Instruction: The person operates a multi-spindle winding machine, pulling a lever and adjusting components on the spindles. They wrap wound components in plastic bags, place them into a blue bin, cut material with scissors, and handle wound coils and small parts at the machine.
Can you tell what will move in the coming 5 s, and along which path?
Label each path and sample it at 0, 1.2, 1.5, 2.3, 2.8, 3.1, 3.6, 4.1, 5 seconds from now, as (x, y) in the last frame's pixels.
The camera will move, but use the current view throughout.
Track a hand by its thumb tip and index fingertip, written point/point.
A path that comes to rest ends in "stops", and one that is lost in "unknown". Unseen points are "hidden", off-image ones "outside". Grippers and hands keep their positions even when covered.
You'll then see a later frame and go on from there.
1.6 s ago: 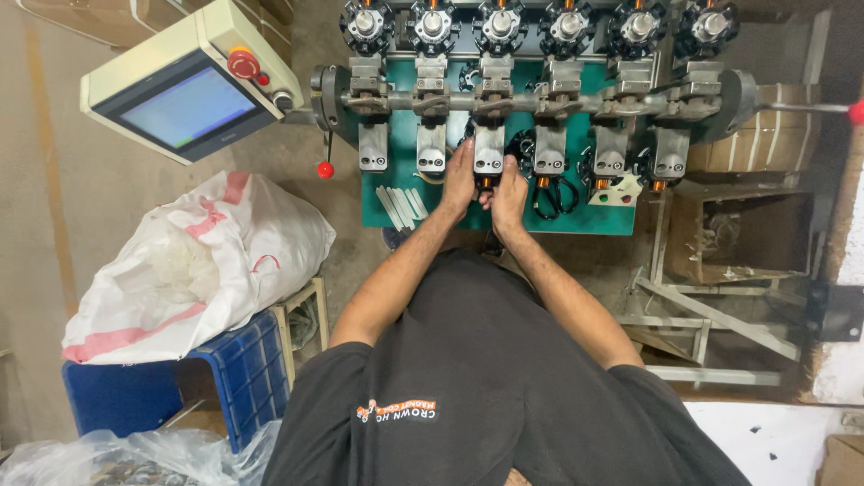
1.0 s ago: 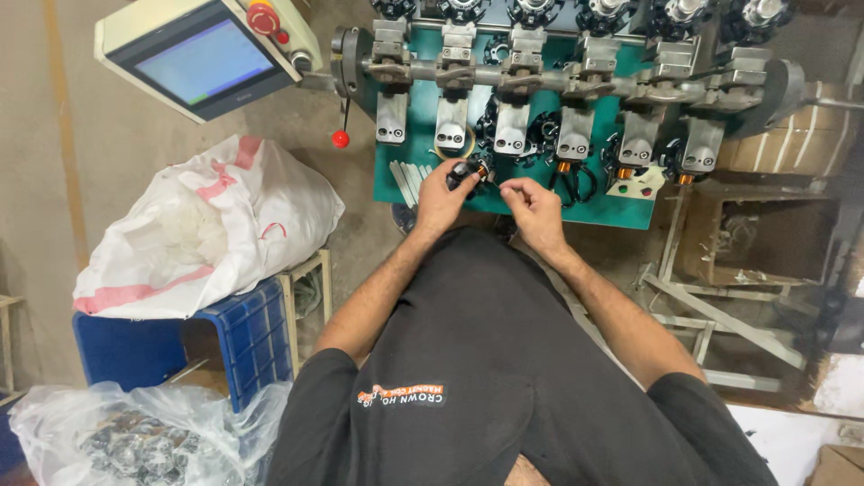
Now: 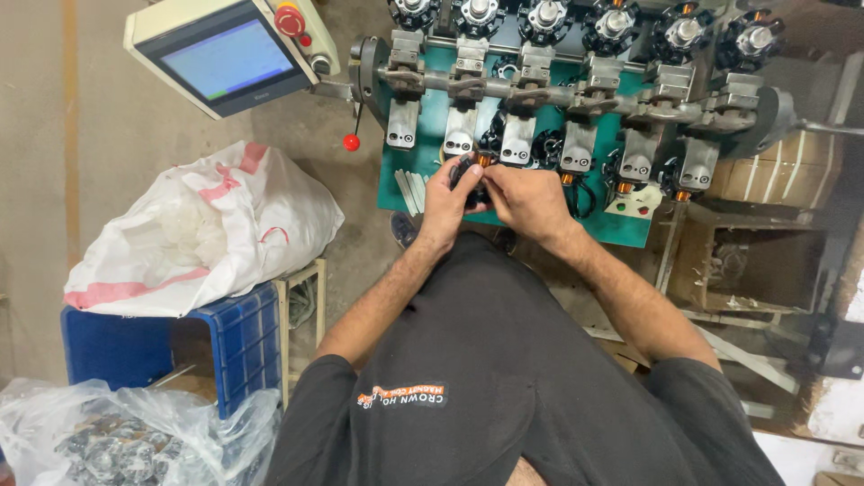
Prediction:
black stator with copper coil: (470, 178) (491, 196) (493, 197) (489, 197) (491, 195) (489, 198) (491, 198) (434, 175) (435, 216)
left hand: (475, 169)/(478, 159) (496, 191)/(499, 175) (498, 192)/(501, 177) (495, 192)/(498, 177) (495, 190)/(498, 177) (489, 193)/(492, 179) (495, 195)/(498, 179) (435, 167)/(437, 153) (431, 220)/(421, 184)

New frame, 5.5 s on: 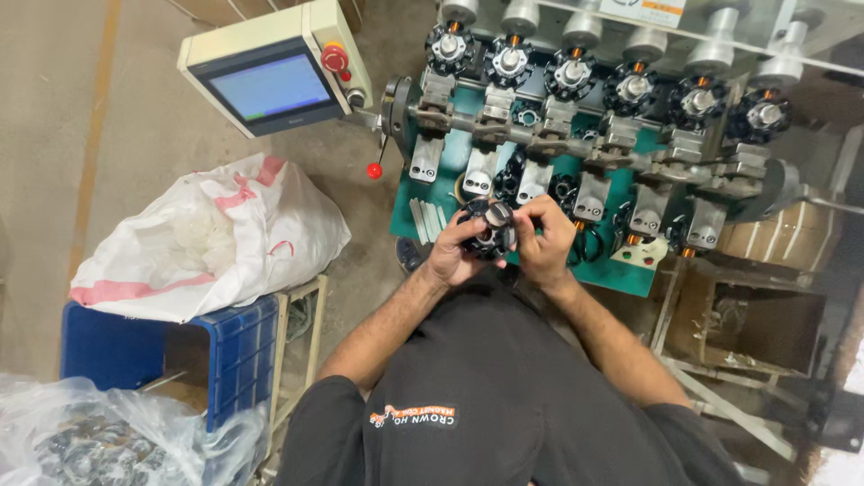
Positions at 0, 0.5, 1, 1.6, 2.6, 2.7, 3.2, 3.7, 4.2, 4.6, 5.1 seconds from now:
black stator with copper coil: (487, 229) (494, 236) (495, 224) (500, 242) outside stops
black stator with copper coil: (581, 207) (581, 207) (581, 207) (581, 207) (588, 214) (591, 214) (607, 222) (573, 252) (577, 266) (606, 275) (613, 279)
black stator with taped coil: hidden hidden hidden (500, 246) outside stops
strip of masking tape: (497, 216) (516, 234) hidden hidden hidden hidden hidden hidden hidden hidden hidden
left hand: (483, 224)/(498, 210) (495, 247)/(510, 193) (505, 211)/(498, 191) (509, 242)/(500, 230) (536, 175)/(553, 175) (539, 174)/(556, 175) (551, 175)/(566, 185) (554, 245)/(552, 227) (544, 255)/(546, 241) (567, 250)/(571, 243) (576, 271)/(582, 258)
right hand: (516, 210)/(524, 215) (519, 248)/(522, 223) (503, 222)/(511, 219) (514, 229)/(510, 232) outside/(686, 485) (666, 392)/(660, 395) (594, 212)/(567, 218) (566, 225)/(550, 238) (568, 253)/(559, 259) (599, 288)/(607, 275) outside

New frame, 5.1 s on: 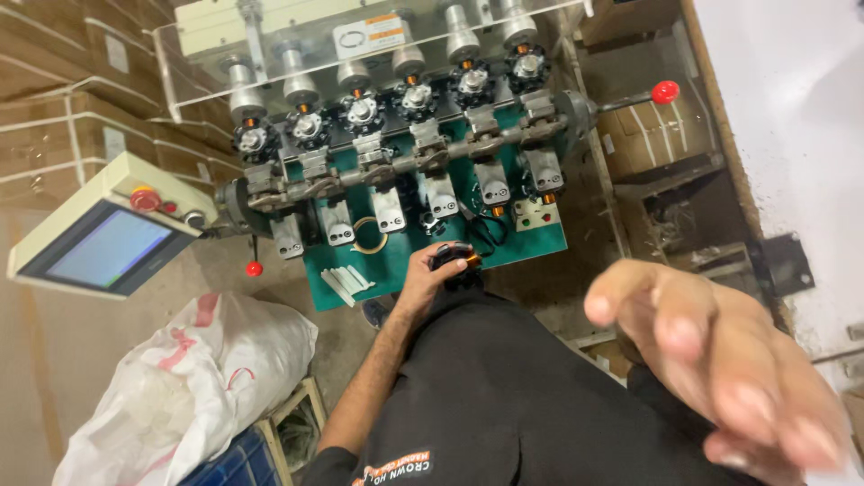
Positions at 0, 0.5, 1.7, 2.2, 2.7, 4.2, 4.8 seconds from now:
black stator with copper coil: (455, 262) (452, 282) (417, 261) (418, 276) (421, 273) (446, 260) (412, 272)
left hand: (463, 265)/(465, 251) (457, 290)/(466, 273) (428, 261)/(420, 245) (421, 267)/(423, 258) (432, 274)/(422, 264) (451, 260)/(446, 253) (411, 267)/(412, 262)
right hand: (724, 439)/(805, 427) outside (462, 270)/(457, 267) (433, 252)/(427, 250) (437, 257)/(436, 252) (456, 266)/(457, 262) (440, 286)/(440, 281)

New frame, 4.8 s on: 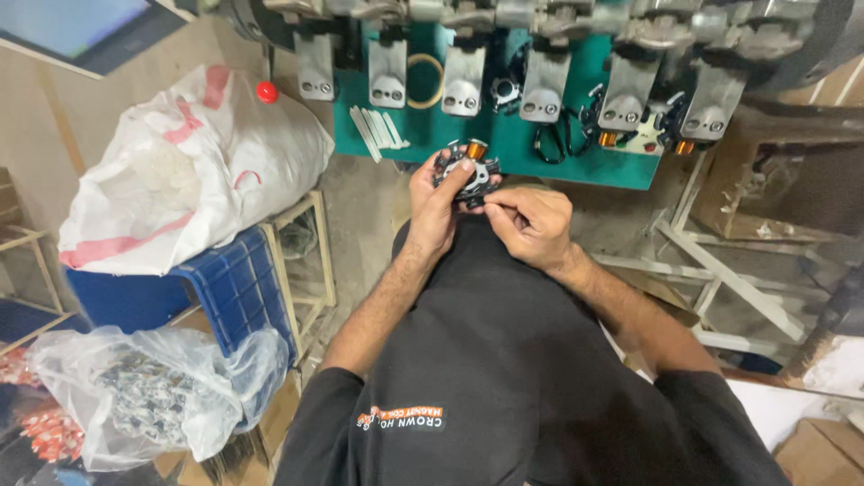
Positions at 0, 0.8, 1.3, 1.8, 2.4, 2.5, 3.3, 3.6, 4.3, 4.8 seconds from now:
black stator with copper coil: (466, 173) (335, 182) (355, 169) (387, 172) (481, 132) (504, 122) (491, 125) stops
black stator with copper coil: (612, 120) (612, 120) (612, 120) (612, 120) (612, 120) (612, 120) (617, 119) (618, 118) (616, 132) (558, 161)
strip of masking tape: (391, 130) (382, 129) (338, 174) (356, 190) hidden hidden hidden hidden hidden hidden
left hand: (466, 163)/(469, 153) (333, 173)/(334, 166) (366, 173)/(345, 144) (391, 182)/(379, 144) (480, 129)/(476, 107) (497, 98)/(493, 79) (596, 68)/(610, 61) (605, 47)/(611, 31) (619, 40)/(619, 21) (579, 134)/(563, 102)
right hand: (492, 200)/(495, 196) (406, 136)/(406, 145) (402, 177)/(414, 181) (428, 185)/(414, 148) (489, 139)/(494, 136) (507, 112)/(510, 112) (659, 108)/(617, 110) (665, 82)/(610, 101) (683, 74)/(619, 95) (593, 104)/(553, 124)

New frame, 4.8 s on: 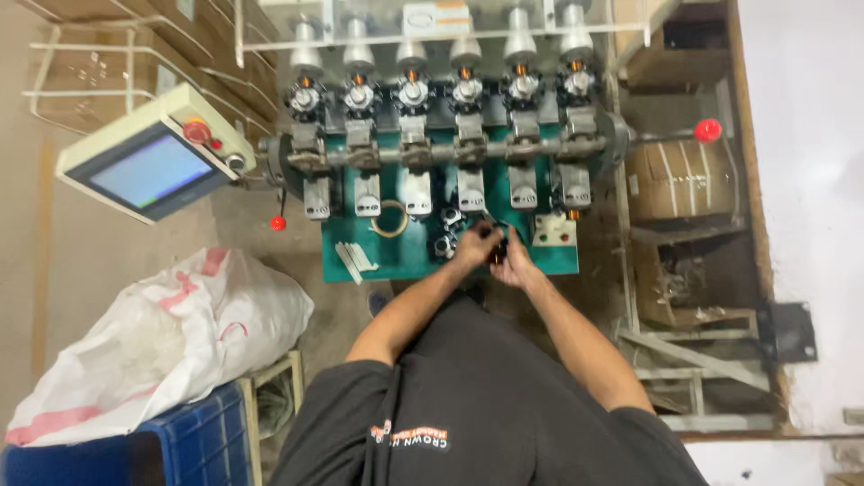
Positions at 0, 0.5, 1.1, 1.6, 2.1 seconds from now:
black stator with copper coil: (494, 244) (445, 244) (372, 248) (332, 246) (294, 291)
left hand: (508, 236)/(492, 221) (458, 248)/(450, 238) (386, 234)/(394, 230) (365, 242)/(362, 236) (326, 295)/(327, 294)
right hand: (510, 214)/(489, 234) (485, 251)/(482, 252) (411, 235)/(405, 231) (382, 270)/(381, 267) (373, 266)/(376, 277)

